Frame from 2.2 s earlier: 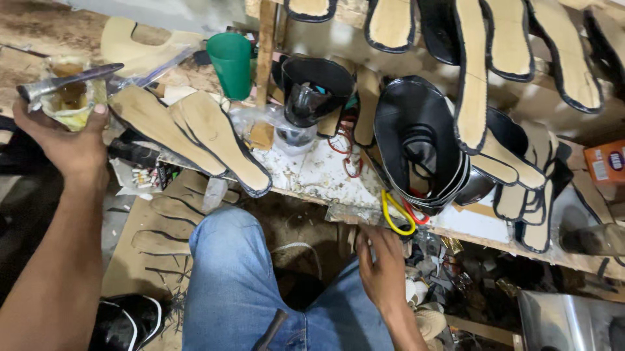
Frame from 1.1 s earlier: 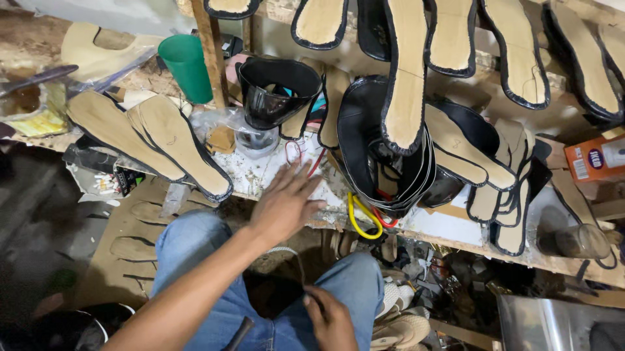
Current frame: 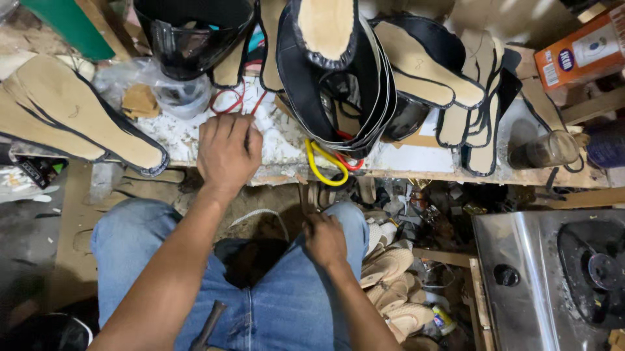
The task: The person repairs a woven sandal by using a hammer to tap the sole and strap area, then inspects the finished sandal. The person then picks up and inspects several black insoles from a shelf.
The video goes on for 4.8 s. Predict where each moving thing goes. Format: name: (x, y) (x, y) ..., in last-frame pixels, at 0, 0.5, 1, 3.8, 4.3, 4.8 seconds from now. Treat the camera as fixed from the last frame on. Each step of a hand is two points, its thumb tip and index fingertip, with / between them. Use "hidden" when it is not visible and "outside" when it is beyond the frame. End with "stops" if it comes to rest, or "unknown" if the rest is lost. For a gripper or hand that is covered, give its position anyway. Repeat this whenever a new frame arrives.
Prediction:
left hand: (256, 125)/(253, 115) (247, 131)/(247, 127) (230, 141)/(231, 139) unknown
right hand: (301, 222)/(305, 214) (358, 191)/(361, 186) (339, 282)/(347, 261) (387, 304)/(391, 303) (377, 316)/(380, 317) (370, 292)/(372, 285)

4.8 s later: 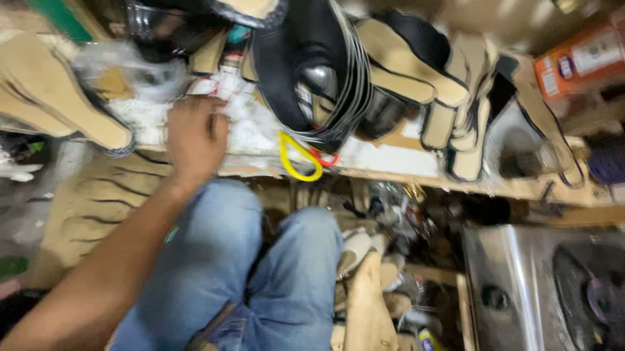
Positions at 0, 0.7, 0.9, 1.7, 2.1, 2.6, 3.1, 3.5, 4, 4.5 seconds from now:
wooden shoe last: (369, 307) (246, 251) (235, 260) (233, 253) stops
tan insole with black trim: (249, 8) (249, 8) (249, 8) outside outside outside hidden hidden hidden hidden
left hand: (219, 118)/(219, 108) (206, 228)/(209, 217) (200, 224)/(204, 212) outside outside outside outside outside outside outside
right hand: (352, 305)/(356, 298) (247, 243)/(253, 227) (247, 246)/(254, 228) outside outside outside outside outside outside outside

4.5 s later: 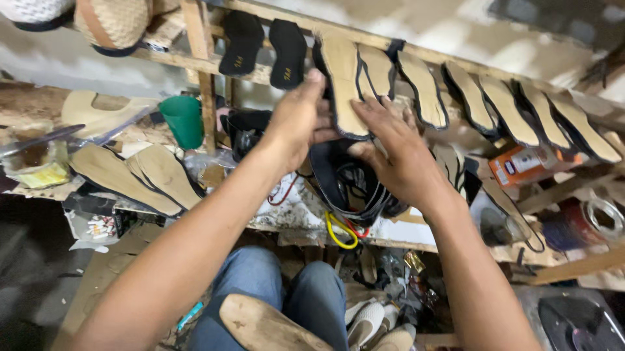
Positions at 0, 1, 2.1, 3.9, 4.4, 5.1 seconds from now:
tan insole with black trim: (344, 86) (347, 74) (362, 79) hidden (362, 54) (378, 32)
left hand: (325, 81)/(335, 81) (325, 73)/(324, 60) (368, 71)/(368, 72) unknown
right hand: (364, 146)/(357, 99) (418, 56)/(418, 51) (390, 92)/(394, 83) (403, 47)/(403, 31) (450, 27)/(453, 22) (370, 79)/(370, 68)

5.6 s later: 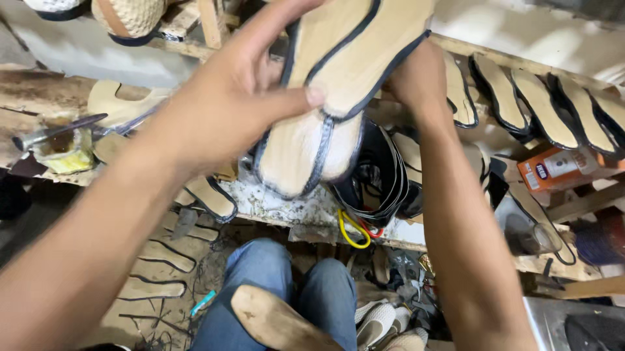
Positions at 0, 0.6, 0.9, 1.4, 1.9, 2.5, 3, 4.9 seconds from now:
tan insole with black trim: (317, 102) (296, 143) (265, 149) (307, 176) (303, 180) (295, 175) (285, 170) hidden
tan insole with black trim: (459, 90) (459, 90) (459, 90) (459, 90) (459, 90) (459, 90) (459, 90) (475, 103)
left hand: (318, 100)/(316, 15) (284, 169)/(297, 150) (248, 152)/(289, 146) (316, 208)/(285, 136) (306, 204)/(277, 141) (312, 205)/(295, 150) (289, 182)/(285, 143) (432, 98)/(426, 90)
right hand: (393, 37)/(394, 27) (308, 185)/(348, 130) (303, 213)/(326, 160) (312, 243)/(320, 188) (313, 247)/(331, 178) (301, 242)/(314, 183) (316, 222)/(340, 161) (481, 114)/(488, 99)

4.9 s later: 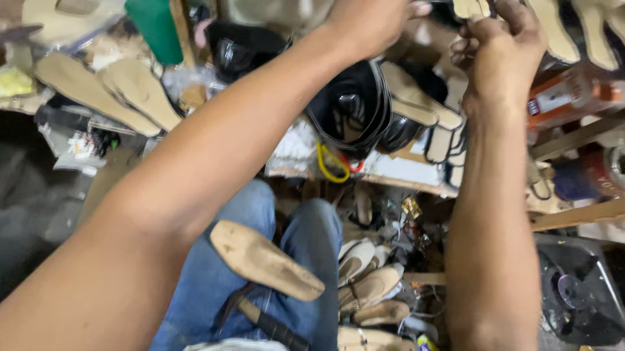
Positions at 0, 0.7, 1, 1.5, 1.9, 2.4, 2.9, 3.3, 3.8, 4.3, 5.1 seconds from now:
tan insole with black trim: (473, 8) (491, 3) (599, 3) outside outside outside outside outside stops
black insole with gold logo: hidden outside outside outside outside (112, 66) outside outside outside outside outside
black insole with gold logo: outside outside outside outside outside outside outside outside outside outside (352, 31)
left hand: (424, 3)/outside (430, 43)/(447, 1) (425, 37)/(457, 2) (455, 27)/outside (412, 18)/outside (118, 165)/(68, 125) (54, 194)/(60, 162) (177, 149)/(192, 128) (271, 209)/(286, 187) (189, 199)/(200, 186) (232, 193)/(237, 170)
right hand: (478, 20)/(488, 3) (504, 74)/(522, 51) (581, 79)/(607, 48) (595, 69)/(603, 42) (597, 107)/(599, 83) outside outside (225, 48)/(222, 44) outside (414, 21)/outside (415, 130)/(431, 105)

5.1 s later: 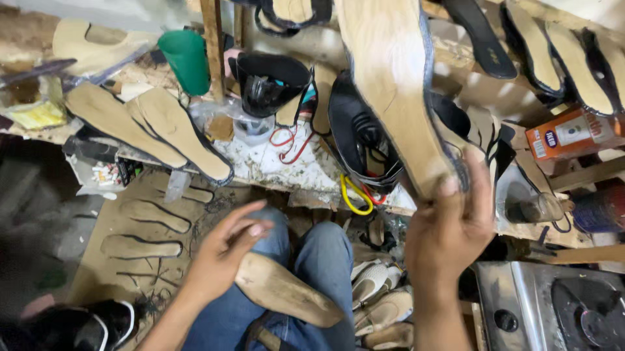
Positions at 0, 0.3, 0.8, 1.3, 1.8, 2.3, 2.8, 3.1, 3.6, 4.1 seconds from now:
wooden shoe last: (286, 290) (286, 290) (286, 290) (286, 290) (312, 287) (301, 261) (325, 281) (324, 285) (298, 266) (316, 294)
black insole with gold logo: (400, 93) (485, 79) (427, 37) stops
black insole with gold logo: (366, 6) (366, 6) outside (267, 202) (257, 246) (284, 230) (325, 282) (323, 284) (277, 233) (282, 246)
left hand: (259, 231)/(262, 205) (310, 236)/(317, 208) (241, 241)/(250, 226) (244, 256)/(249, 196) (224, 230)/(278, 226) (304, 277)/(288, 227) (299, 307)/(307, 246) (289, 313)/(294, 260) (271, 281)/(265, 255) (276, 264)/(286, 247)
right hand: (454, 182)/(469, 156) (494, 175)/(517, 157) (364, 66)/(374, 8) (328, 259)/(324, 253) (316, 308)/(320, 282) (316, 294)/(322, 264) (367, 292)/(351, 283) (368, 295)/(354, 281) (298, 298)/(304, 267) (314, 329)/(326, 291)

